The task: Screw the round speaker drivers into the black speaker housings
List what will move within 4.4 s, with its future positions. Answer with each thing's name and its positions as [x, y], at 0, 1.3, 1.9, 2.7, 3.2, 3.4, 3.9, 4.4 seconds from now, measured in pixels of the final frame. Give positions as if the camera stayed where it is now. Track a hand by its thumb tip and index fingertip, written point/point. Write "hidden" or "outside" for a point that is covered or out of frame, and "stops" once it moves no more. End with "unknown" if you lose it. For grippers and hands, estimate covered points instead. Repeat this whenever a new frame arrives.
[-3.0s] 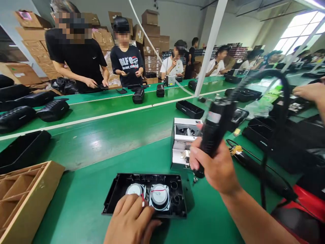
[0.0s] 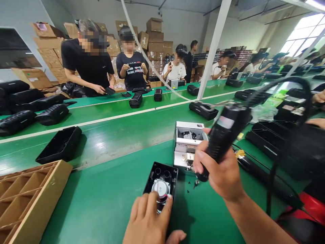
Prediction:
black electric screwdriver: [222, 138] [211, 203] [215, 185] [222, 159] [200, 152] [200, 153] [187, 169] [264, 137]
right hand: [198, 150]/[206, 132] [164, 206]/[169, 182] unknown

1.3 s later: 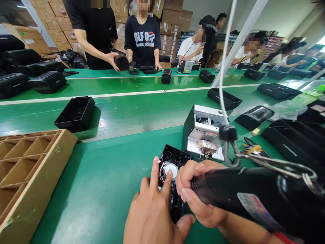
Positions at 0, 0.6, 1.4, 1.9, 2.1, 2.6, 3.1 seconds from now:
black electric screwdriver: [249, 197] [263, 179] [289, 149] [237, 138] [233, 139] [210, 155] outside
black speaker housing with two drivers: [172, 183] [165, 183] [169, 184] [170, 185] [170, 185] [169, 182] hidden
left hand: [179, 211]/[171, 171] [164, 203]/[166, 174] [161, 193]/[162, 165] [162, 192]/[162, 165] [163, 192]/[163, 164] [161, 189]/[161, 166] unknown

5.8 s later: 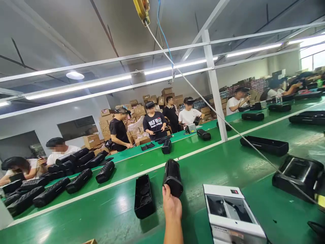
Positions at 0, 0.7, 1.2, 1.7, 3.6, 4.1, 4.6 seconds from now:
black speaker housing with two drivers: [173, 178] [176, 184] stops
black speaker housing: [144, 196] [146, 195] outside outside outside outside outside
left hand: [167, 181]/[169, 180] [159, 200]/[156, 198] outside unknown

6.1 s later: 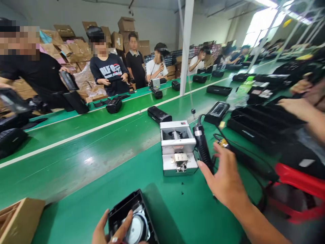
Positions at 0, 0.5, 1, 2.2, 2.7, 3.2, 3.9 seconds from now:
black electric screwdriver: [203, 149] [207, 169] [214, 137] [164, 148] [152, 156] [246, 130] [223, 196]
black speaker housing: hidden hidden [161, 209] [163, 223] [161, 214] [160, 207] [167, 219]
right hand: [200, 162]/[213, 145] [202, 175]/[200, 172] [180, 148]/[194, 123] [149, 169]/[155, 155] [143, 175]/[151, 160] [187, 149]/[195, 146] [180, 202]/[185, 186]

